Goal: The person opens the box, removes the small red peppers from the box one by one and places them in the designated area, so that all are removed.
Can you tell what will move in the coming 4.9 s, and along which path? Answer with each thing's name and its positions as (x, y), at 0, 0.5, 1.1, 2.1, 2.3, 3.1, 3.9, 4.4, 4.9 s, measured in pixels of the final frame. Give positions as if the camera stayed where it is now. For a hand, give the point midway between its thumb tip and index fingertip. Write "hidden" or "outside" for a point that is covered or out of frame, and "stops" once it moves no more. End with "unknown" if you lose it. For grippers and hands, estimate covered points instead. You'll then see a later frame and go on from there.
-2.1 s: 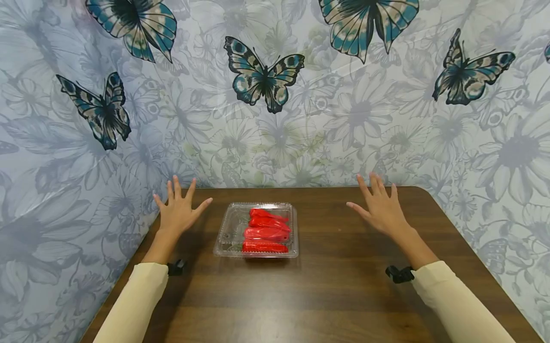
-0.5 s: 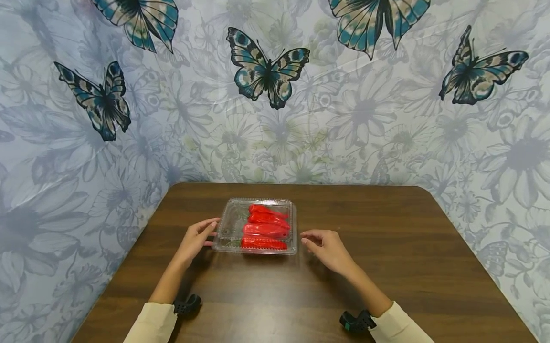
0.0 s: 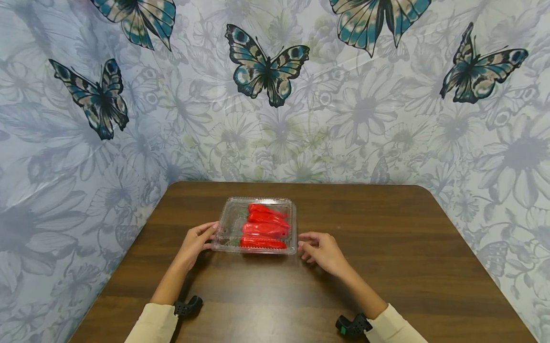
right hand: (299, 244) (296, 244) (293, 252) (292, 254) (293, 255) (292, 257) (298, 243) stops

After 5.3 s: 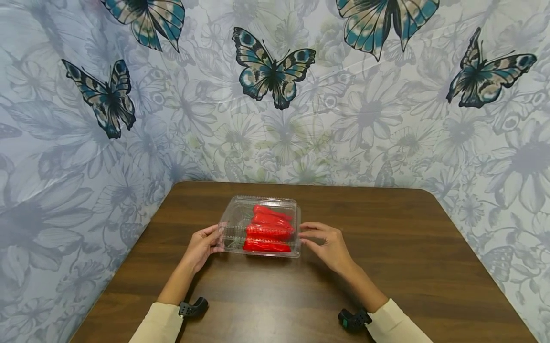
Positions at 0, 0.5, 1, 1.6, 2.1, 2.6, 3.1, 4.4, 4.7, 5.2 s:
right hand: (300, 241) (302, 228) (301, 214) (304, 199) (304, 193) (303, 192) (302, 192) stops

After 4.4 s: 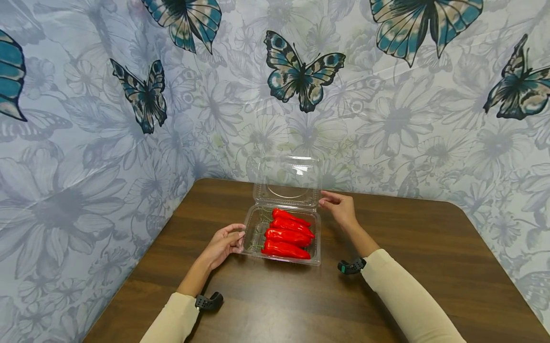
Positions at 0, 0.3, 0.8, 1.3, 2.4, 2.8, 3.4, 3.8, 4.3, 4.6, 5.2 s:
right hand: (322, 197) (321, 199) (321, 200) (320, 205) (319, 203) (305, 212) (289, 226) stops

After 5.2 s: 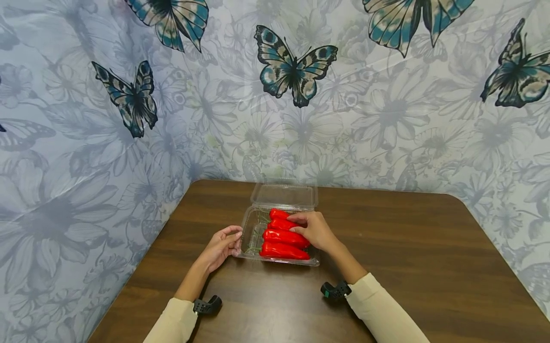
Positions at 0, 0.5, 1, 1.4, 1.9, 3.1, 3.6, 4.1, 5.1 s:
small red pepper: (290, 226) (289, 226) (291, 220) (301, 212) (314, 206) (341, 202) (351, 204) (359, 208) (362, 214)
right hand: (288, 226) (289, 224) (294, 216) (302, 208) (317, 201) (346, 195) (357, 197) (365, 202) (369, 208)

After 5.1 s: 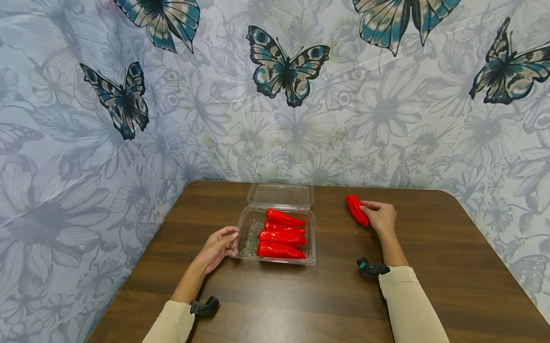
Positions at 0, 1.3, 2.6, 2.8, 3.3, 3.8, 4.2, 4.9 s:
right hand: (364, 205) (365, 189) (310, 205) (301, 211) (286, 226) (281, 235) stops

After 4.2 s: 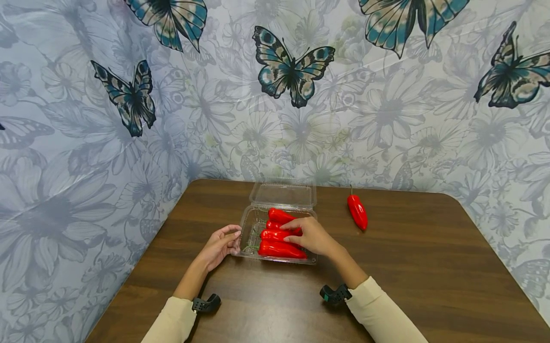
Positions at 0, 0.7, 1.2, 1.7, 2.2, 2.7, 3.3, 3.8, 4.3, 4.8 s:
small red pepper: (284, 235) (283, 234) (288, 226) (306, 217) (329, 212) (346, 209) (361, 203) (371, 202) (377, 204) (380, 210)
right hand: (282, 236) (282, 235) (288, 224) (308, 218) (331, 211) (348, 205) (365, 200) (375, 199) (382, 201) (384, 206)

